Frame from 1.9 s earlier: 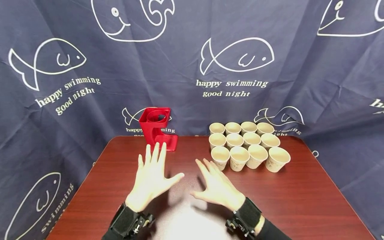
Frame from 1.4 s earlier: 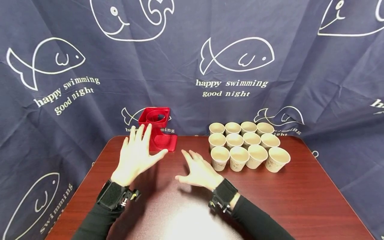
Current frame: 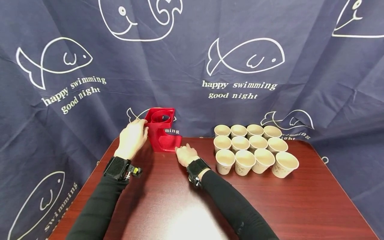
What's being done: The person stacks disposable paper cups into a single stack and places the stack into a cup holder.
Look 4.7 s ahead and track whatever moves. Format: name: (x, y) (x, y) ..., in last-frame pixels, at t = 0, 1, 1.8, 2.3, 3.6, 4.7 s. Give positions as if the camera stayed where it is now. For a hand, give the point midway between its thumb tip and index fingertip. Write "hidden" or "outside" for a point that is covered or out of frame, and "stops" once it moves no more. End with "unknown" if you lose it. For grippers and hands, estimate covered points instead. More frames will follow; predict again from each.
red plastic cup holder: (163, 130) (169, 140) (178, 149) (183, 154) stops
left hand: (142, 125) (148, 137) (157, 146) (162, 153) (161, 184) (205, 200)
right hand: (174, 153) (183, 162) (193, 176) (199, 183) (213, 192) (225, 198)

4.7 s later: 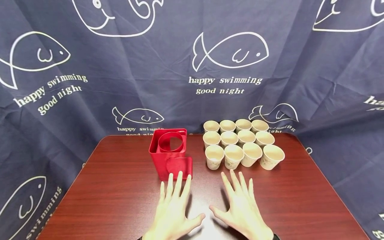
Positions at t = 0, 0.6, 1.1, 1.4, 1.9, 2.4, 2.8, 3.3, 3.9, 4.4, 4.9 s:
beige paper cup: (214, 157) (214, 157) (214, 157) (214, 157) (214, 157) (214, 157) (214, 157) (214, 157) (214, 156) (213, 158) (208, 168)
right hand: (215, 193) (215, 194) (216, 194) (218, 191) (220, 187) (229, 176) (238, 163) (240, 157) (238, 154) (238, 155) (238, 161)

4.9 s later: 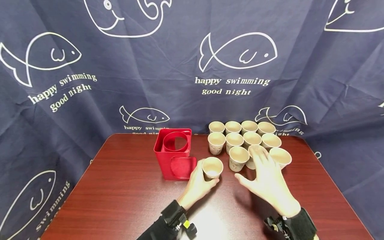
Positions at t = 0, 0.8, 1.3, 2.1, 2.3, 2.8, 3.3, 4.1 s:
beige paper cup: (212, 169) (206, 188) (203, 189) stops
left hand: (212, 171) (207, 191) (203, 193) stops
right hand: (243, 162) (231, 180) (228, 184) (248, 170) (264, 165) (283, 155) stops

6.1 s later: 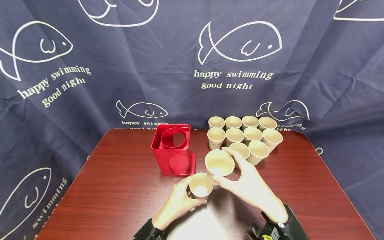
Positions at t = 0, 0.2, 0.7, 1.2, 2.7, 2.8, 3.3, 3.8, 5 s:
beige paper cup: (219, 165) (210, 168) (202, 175) (200, 181) (201, 186) stops
right hand: (213, 165) (207, 168) (198, 176) (197, 182) (199, 186) (200, 186) (223, 178) (257, 162) (269, 155)

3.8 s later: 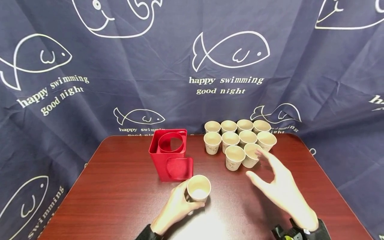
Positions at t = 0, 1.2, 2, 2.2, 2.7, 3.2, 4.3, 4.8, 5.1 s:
beige paper cup: (252, 155) (252, 155) (252, 155) (252, 155) (252, 155) (256, 154) hidden (225, 160) (215, 165)
right hand: (251, 162) (263, 156) (257, 156) (256, 156) (255, 153) (259, 153) unknown

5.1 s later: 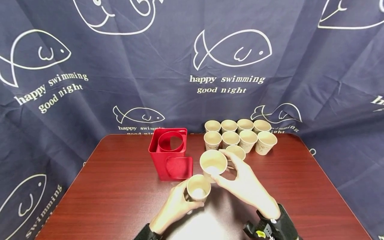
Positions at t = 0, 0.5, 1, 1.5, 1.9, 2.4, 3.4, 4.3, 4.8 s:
beige paper cup: (216, 165) (199, 174) (198, 175) (198, 177) (198, 181) (198, 185) stops

